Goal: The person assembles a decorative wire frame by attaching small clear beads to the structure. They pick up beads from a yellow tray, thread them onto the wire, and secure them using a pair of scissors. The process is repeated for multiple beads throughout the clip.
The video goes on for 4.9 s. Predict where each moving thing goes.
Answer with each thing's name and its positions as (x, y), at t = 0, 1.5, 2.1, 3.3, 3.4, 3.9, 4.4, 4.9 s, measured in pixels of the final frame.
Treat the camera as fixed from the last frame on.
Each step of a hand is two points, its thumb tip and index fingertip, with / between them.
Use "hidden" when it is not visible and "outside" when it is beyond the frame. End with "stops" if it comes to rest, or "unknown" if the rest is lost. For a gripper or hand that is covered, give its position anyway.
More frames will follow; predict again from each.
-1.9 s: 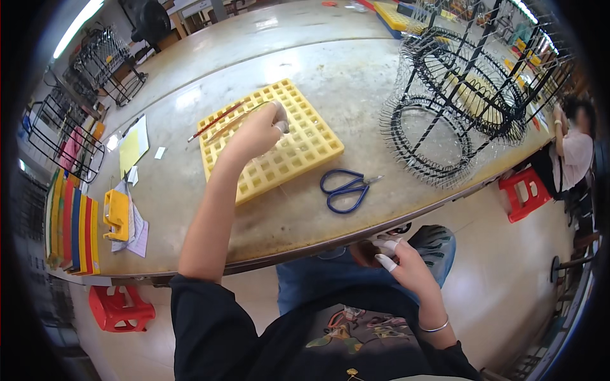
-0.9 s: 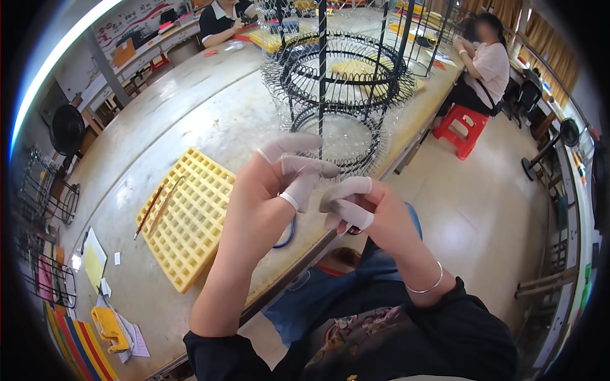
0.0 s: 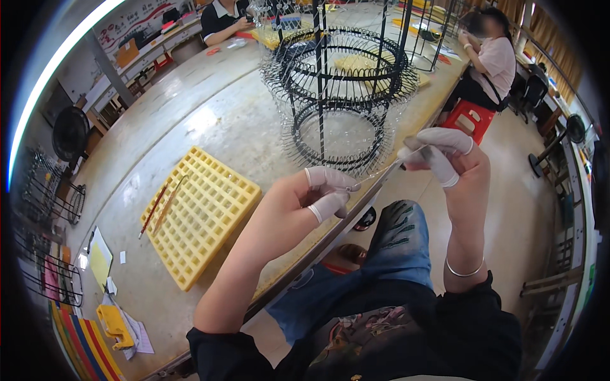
thin silver chain with clear beads: (377, 174) (417, 75) (404, 51) (397, 40) (385, 44) (401, 87) (410, 79) (417, 82)
left hand: (341, 197)/(351, 186) (353, 152)/(356, 141) (369, 128)/(371, 115) (358, 128)/(359, 113) (351, 123)/(353, 109) (366, 146)/(367, 126) (373, 140)/(377, 114) (376, 137)/(371, 119)
right hand: (429, 147)/(422, 131) (471, 16)/outside outside outside outside (409, 123)/(403, 108) (403, 111)/(397, 105) (409, 115)/(404, 108)

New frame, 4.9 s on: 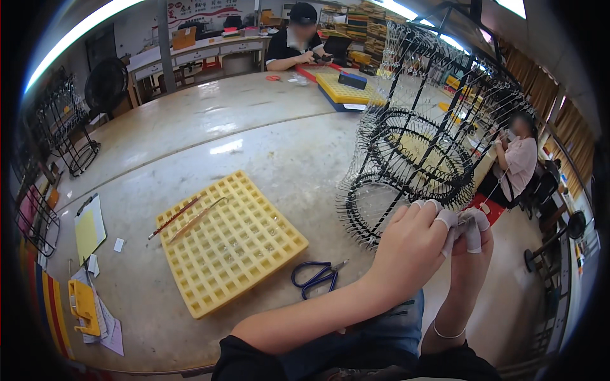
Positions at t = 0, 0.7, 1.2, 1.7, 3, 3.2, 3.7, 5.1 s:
left hand: (446, 234)/(449, 220) (442, 251)/(450, 229) (447, 249)/(454, 228) (440, 255)/(458, 240) (436, 242)/(437, 232) (438, 242)/(438, 233) (438, 242)/(440, 231) (434, 237)/(438, 230)
right hand: (469, 221)/(467, 213) (460, 232)/(466, 215) (458, 229)/(469, 205) (461, 231)/(472, 207) (464, 231)/(468, 210) (466, 232)/(469, 211) (468, 234)/(468, 212) (472, 234)/(469, 214)

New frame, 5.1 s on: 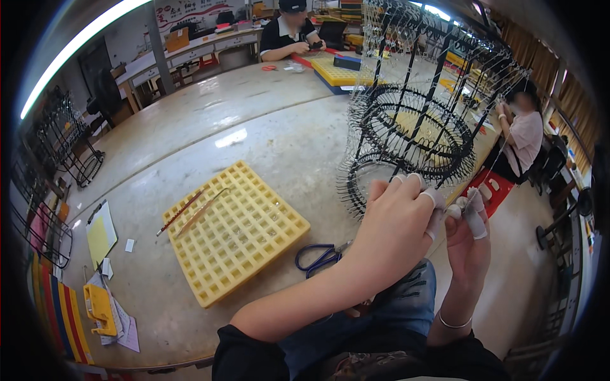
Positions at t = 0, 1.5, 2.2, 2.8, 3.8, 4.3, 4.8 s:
thin silver chain with clear beads: (484, 177) (475, 192) (470, 188) (465, 187) (468, 189) (468, 187) (464, 192)
left hand: (433, 213)/(436, 204) (434, 218)/(449, 208) (441, 203)/(454, 194) (443, 198)/(453, 193) (445, 209)/(456, 199) (444, 206)/(457, 198) (439, 205)/(451, 202)
right hand: (474, 208)/(471, 187) (469, 213)/(474, 194) (462, 211)/(467, 187) (456, 206)/(460, 183) (463, 206)/(462, 182) (466, 206)/(464, 179) (458, 215)/(457, 196)

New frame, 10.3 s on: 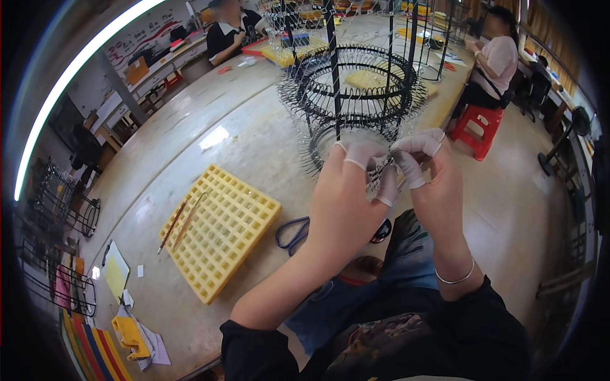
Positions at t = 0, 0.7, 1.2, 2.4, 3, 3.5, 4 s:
thin silver chain with clear beads: (401, 133) (397, 133) (399, 132) (398, 130) (398, 122) stops
left hand: (382, 171)/(378, 150) (380, 167)/(378, 154) (381, 167)/(379, 153) (378, 167)/(377, 157) (376, 166)/(383, 159) (372, 164)/(376, 157) (369, 162)/(374, 154)
right hand: (399, 155)/(400, 150) (399, 156)/(398, 152) (397, 155)/(396, 153) (397, 157)/(397, 154) (394, 155)/(395, 154) (392, 156)/(390, 156) (399, 149)/(395, 138)

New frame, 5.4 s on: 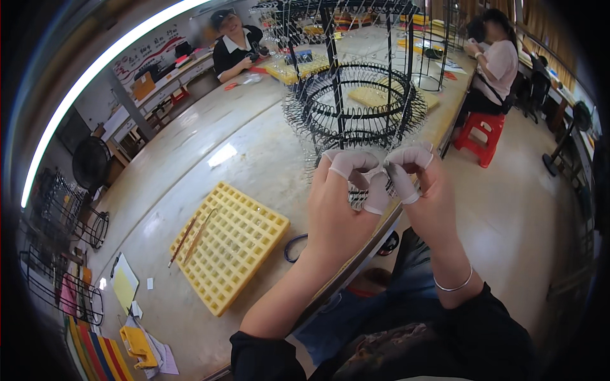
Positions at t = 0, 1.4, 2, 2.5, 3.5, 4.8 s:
thin silver chain with clear beads: (399, 124) (371, 99) (370, 95) (366, 98) hidden hidden
blue-handled scissors: (295, 248) (295, 248) (295, 248) (295, 248) (314, 247) (357, 204)
left hand: (373, 175)/(370, 170) (346, 161)/(351, 149) (337, 160)/(342, 149) (339, 161)/(343, 150) (311, 257)/(304, 247) (376, 197)/(384, 193)
right hand: (390, 170)/(390, 164) (431, 66)/(425, 53) (347, 91)/(337, 111) (357, 106)/(335, 116) (424, 164)/(418, 156) (345, 245)/(341, 226)

